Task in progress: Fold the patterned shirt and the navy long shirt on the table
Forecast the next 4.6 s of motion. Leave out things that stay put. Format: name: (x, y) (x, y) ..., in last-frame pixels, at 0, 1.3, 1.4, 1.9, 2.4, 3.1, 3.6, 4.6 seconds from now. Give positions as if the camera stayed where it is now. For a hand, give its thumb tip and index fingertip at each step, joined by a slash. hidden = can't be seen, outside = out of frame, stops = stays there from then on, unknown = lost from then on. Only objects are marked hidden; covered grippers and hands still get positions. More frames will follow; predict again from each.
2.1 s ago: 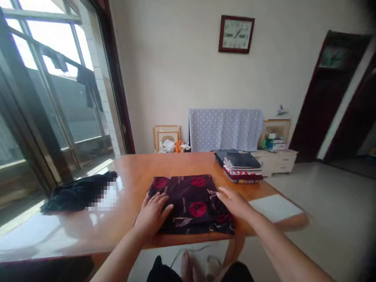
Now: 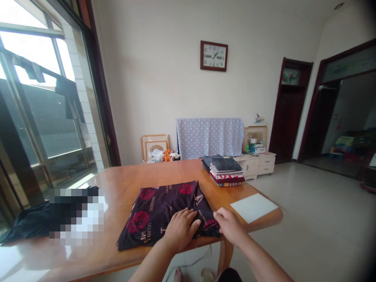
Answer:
left hand: (199, 222)/(199, 213) (148, 231)/(154, 226) (134, 228)/(139, 224) (126, 238)/(118, 247) (123, 232)/(121, 239) (144, 218)/(145, 216) (164, 225)/(161, 213) (159, 215)/(155, 206)
right hand: (216, 213)/(217, 223) (198, 214)/(196, 204) (198, 216)/(197, 207) (198, 217)/(198, 207) (198, 217)/(198, 207) (194, 210)/(196, 201) (196, 207)/(201, 199) (185, 188)/(191, 183)

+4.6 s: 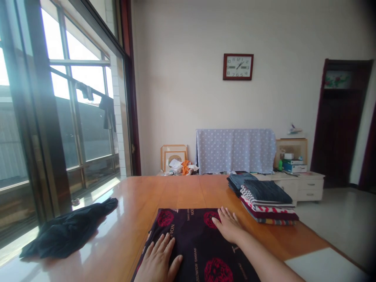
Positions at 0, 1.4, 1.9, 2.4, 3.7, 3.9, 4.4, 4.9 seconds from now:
dark purple shirt with red pattern: (193, 247) (194, 258) (193, 259) (193, 252) (194, 259) (197, 258) (198, 265) (199, 256)
left hand: (181, 259)/(176, 240) (187, 258)/(183, 240) outside/(207, 259) unknown
right hand: (213, 217)/(219, 209) outside/(221, 250) outside/(236, 256) (217, 253)/(223, 231) (196, 259)/(201, 239) (191, 262)/(197, 239) (187, 273)/(192, 246) (190, 276)/(191, 248)

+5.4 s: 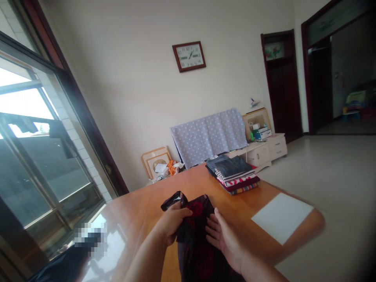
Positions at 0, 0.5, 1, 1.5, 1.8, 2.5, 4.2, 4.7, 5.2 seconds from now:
dark purple shirt with red pattern: (197, 237) (213, 236) (210, 243) (205, 244) (204, 243) (203, 236) (200, 232) stops
left hand: (189, 214)/(187, 209) (209, 216)/(203, 212) (189, 228)/(189, 224) (193, 248)/(194, 240) (193, 251)/(193, 241) (199, 228)/(193, 218) (177, 204)/(180, 204) (178, 202)/(178, 206) (196, 214)/(191, 207)
right hand: (218, 210)/(209, 215) (220, 217)/(218, 214) (217, 229)/(214, 207) (219, 239)/(216, 213) (221, 238)/(216, 215) (204, 199)/(206, 203) (197, 208)/(200, 199) unknown

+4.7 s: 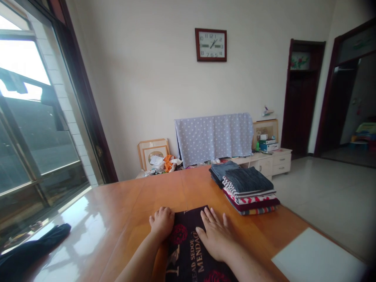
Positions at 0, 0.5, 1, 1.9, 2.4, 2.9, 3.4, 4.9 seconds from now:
dark purple shirt with red pattern: (197, 257) (200, 261) outside outside outside outside outside outside
left hand: (172, 211)/(172, 216) (196, 236)/(189, 222) (186, 248)/(181, 232) outside outside outside outside outside

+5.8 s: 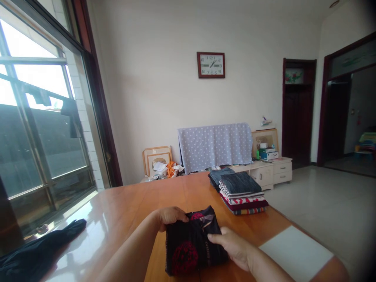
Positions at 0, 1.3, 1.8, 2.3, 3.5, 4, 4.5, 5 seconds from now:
left hand: (190, 221)/(188, 224) (171, 244)/(169, 233) (171, 239)/(172, 232) (187, 239)/(184, 225) (168, 219)/(168, 222) (192, 231)/(193, 222) (197, 235)/(192, 221) (198, 236)/(192, 221)
right hand: (210, 238)/(207, 237) (204, 225)/(204, 227) (212, 215)/(215, 211) (191, 229)/(196, 216) (192, 232)/(197, 216) (194, 231)/(197, 215) (202, 218)/(201, 213) (190, 220)/(196, 211)

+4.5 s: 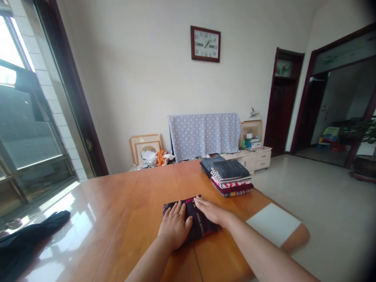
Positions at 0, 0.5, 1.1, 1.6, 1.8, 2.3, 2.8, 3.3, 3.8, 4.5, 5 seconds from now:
dark purple shirt with red pattern: (189, 220) (188, 217) (186, 219) (184, 219) (184, 219) (187, 223) (189, 221) (231, 225) (260, 214) (257, 208) (256, 207)
left hand: (191, 217)/(186, 205) (193, 218)/(186, 205) (186, 215)/(181, 204) (184, 223)/(174, 210) (181, 232)/(171, 216) (164, 228)/(162, 223) (173, 251)/(174, 225) (223, 261)/(217, 230) (261, 243)/(251, 217) (258, 228)/(247, 209) (259, 227)/(247, 209)
right hand: (196, 201)/(195, 197) (185, 204)/(189, 196) (187, 208)/(191, 199) (187, 210)/(190, 199) (187, 211)/(190, 199) (207, 218)/(207, 207) (213, 235)/(203, 220) (264, 240)/(247, 222) (296, 228)/(278, 210) (290, 221)/(276, 203) (289, 220)/(275, 202)

